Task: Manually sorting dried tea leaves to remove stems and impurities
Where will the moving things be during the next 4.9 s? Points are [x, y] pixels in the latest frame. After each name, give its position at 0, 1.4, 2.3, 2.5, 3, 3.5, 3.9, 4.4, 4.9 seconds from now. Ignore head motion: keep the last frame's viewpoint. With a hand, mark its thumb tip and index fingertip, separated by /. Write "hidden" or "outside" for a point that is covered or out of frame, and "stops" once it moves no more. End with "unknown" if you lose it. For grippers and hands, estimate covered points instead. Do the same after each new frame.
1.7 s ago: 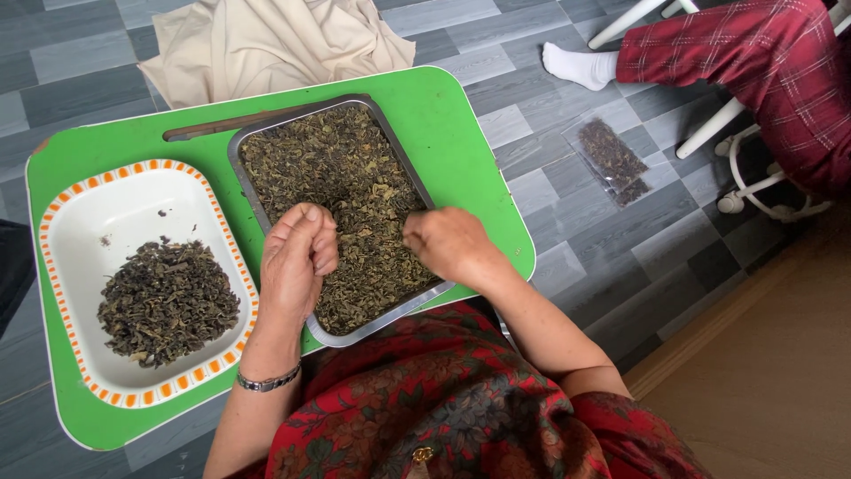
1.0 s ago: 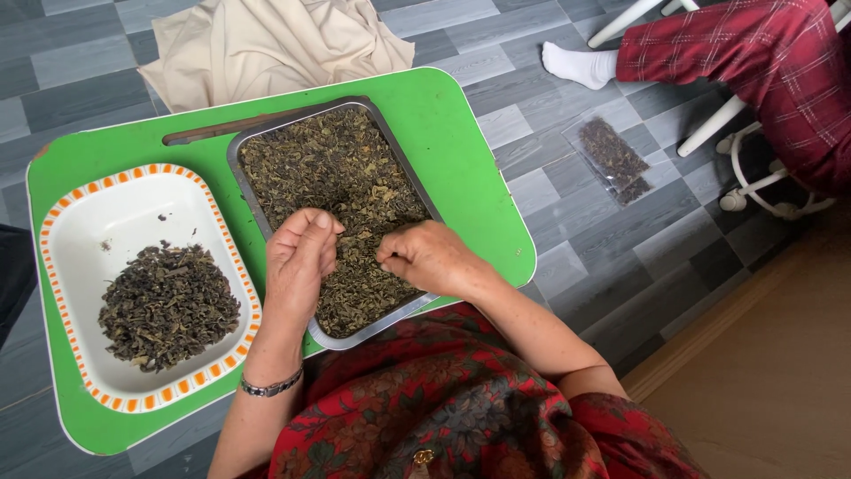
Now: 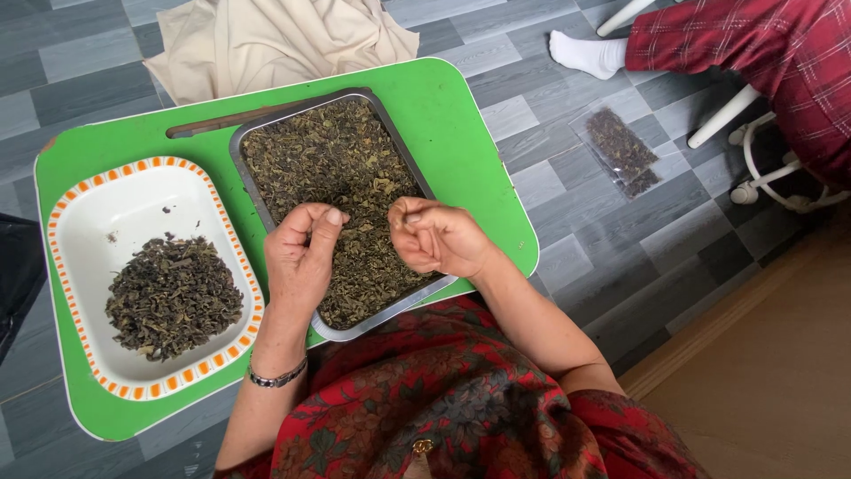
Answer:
left hand: [338, 209]/[347, 213] [349, 271]/[350, 263] [385, 262]/[389, 246] [388, 257]/[390, 249] [374, 245]/[383, 241] [371, 252]/[377, 252] [357, 243]/[367, 249] [345, 255]/[343, 255] [329, 258]/[325, 255]
right hand: [409, 220]/[396, 221] [409, 235]/[403, 237] [412, 238]/[407, 234] [412, 238]/[406, 233] [405, 242]/[400, 235] [380, 253]/[373, 239] [384, 245]/[376, 243] [396, 237]/[389, 239] [384, 254]/[382, 247]

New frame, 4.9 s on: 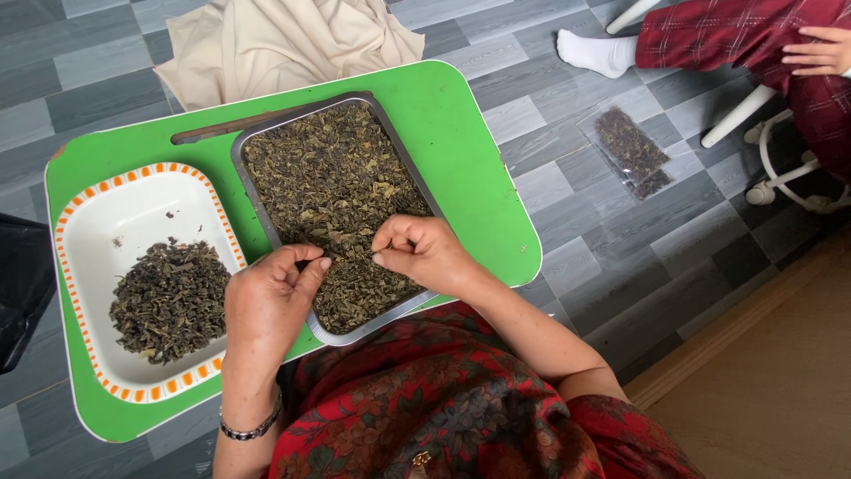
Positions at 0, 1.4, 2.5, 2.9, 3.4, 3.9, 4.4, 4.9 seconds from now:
left hand: [324, 262]/[319, 259] [344, 269]/[348, 264] [324, 243]/[327, 233] stops
right hand: [378, 258]/[375, 251] [397, 224]/[396, 218] [388, 261]/[375, 253] [399, 259]/[388, 255] [386, 250]/[375, 253] [388, 239]/[384, 241] [406, 218]/[393, 212] [399, 196]/[378, 203]

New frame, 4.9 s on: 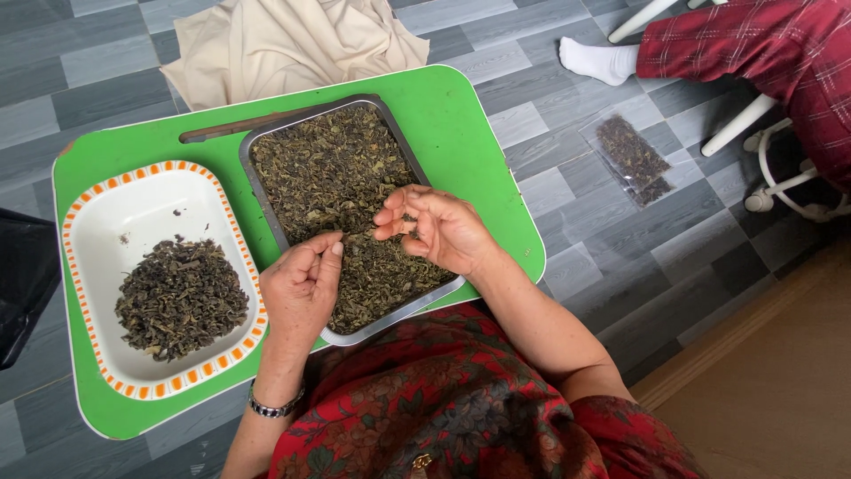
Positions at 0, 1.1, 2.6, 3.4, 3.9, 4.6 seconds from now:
left hand: [336, 245]/[339, 234] [13, 354]/[56, 268] [334, 314]/[326, 305] [314, 281]/[309, 293] [318, 274]/[323, 287] [312, 295]/[303, 308]
right hand: [409, 198]/[388, 203] [229, 178]/[159, 198] [432, 211]/[437, 200] stops

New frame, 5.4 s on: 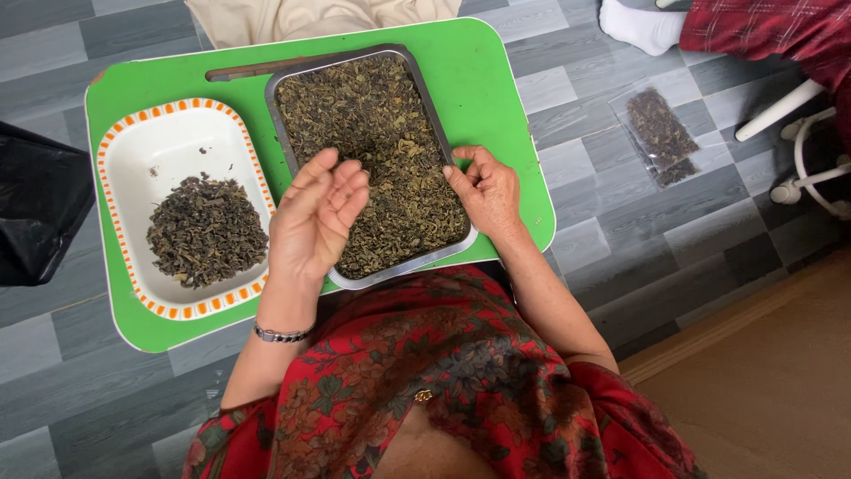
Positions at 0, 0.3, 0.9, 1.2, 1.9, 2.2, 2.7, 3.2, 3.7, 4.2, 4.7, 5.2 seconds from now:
left hand: [329, 181]/[335, 154] [320, 159]/[339, 154] [380, 198]/[378, 183] [378, 213]/[376, 186] [339, 204]/[332, 188] [333, 212]/[329, 197] [332, 212]/[331, 198] [303, 210]/[321, 190] [308, 209]/[326, 190] [355, 209]/[349, 213] [353, 212]/[352, 207] [365, 228]/[368, 244]
right hand: [449, 170]/[456, 156] [450, 170]/[455, 156] [448, 171]/[453, 156] [439, 168]/[442, 151] [417, 201]/[412, 205] [388, 198]/[376, 196] [387, 216]/[376, 202] [400, 206]/[392, 205] [385, 222]/[372, 216] [394, 209]/[387, 213] [391, 205]/[387, 212] [411, 175]/[402, 187]

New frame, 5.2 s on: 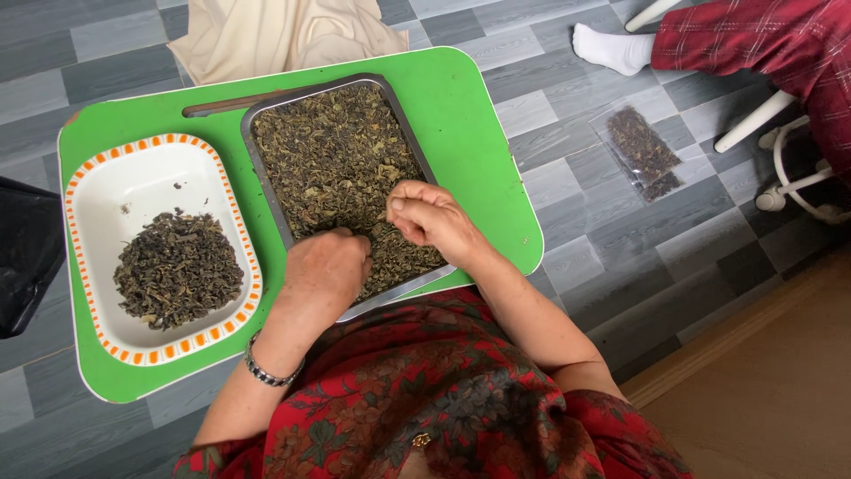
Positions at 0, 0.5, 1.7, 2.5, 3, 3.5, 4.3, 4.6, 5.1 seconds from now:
left hand: [355, 258]/[359, 274] [360, 243]/[365, 253] [344, 229]/[346, 230] [334, 236]/[347, 219] [389, 250]/[391, 245] [385, 244]/[387, 246] [359, 223]/[353, 234] [352, 219]/[350, 233] [333, 212]/[338, 226]
right hand: [398, 204]/[390, 217] [408, 207]/[400, 200] [376, 251]/[368, 252] [402, 203]/[397, 193] [407, 201]/[395, 208] [412, 201]/[401, 211] [396, 239]/[393, 251] [393, 222]/[392, 226] [390, 204]/[394, 218]

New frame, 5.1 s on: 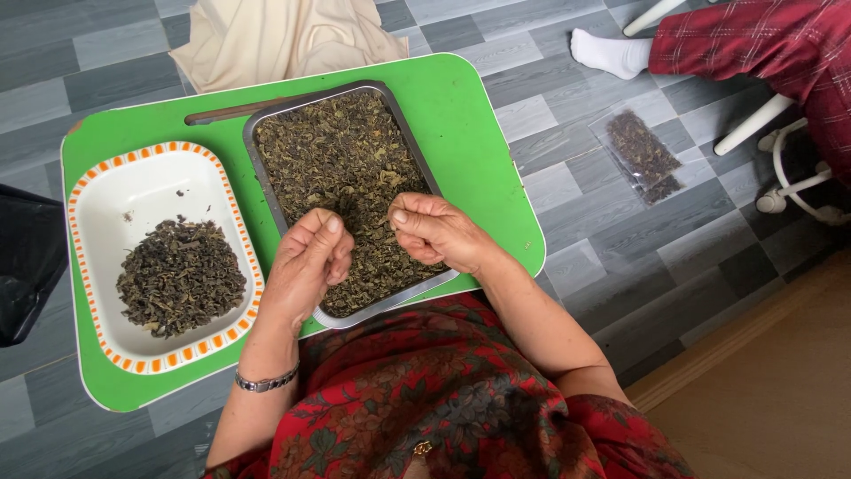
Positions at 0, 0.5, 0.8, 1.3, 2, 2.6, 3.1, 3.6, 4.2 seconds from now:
left hand: [337, 219]/[342, 233] [323, 230]/[317, 239] [313, 234]/[304, 229] [278, 229]/[278, 218] [290, 234]/[288, 226] [292, 232]/[289, 224] [294, 234]/[291, 226] [293, 234]/[291, 227] [340, 269]/[348, 267]
right hand: [393, 211]/[397, 225] [387, 237]/[387, 235] [381, 255]/[369, 259] [344, 273]/[328, 274] [347, 255]/[336, 265] [350, 268]/[341, 275] [352, 282]/[340, 279] [340, 296]/[324, 294] [415, 221]/[419, 230]

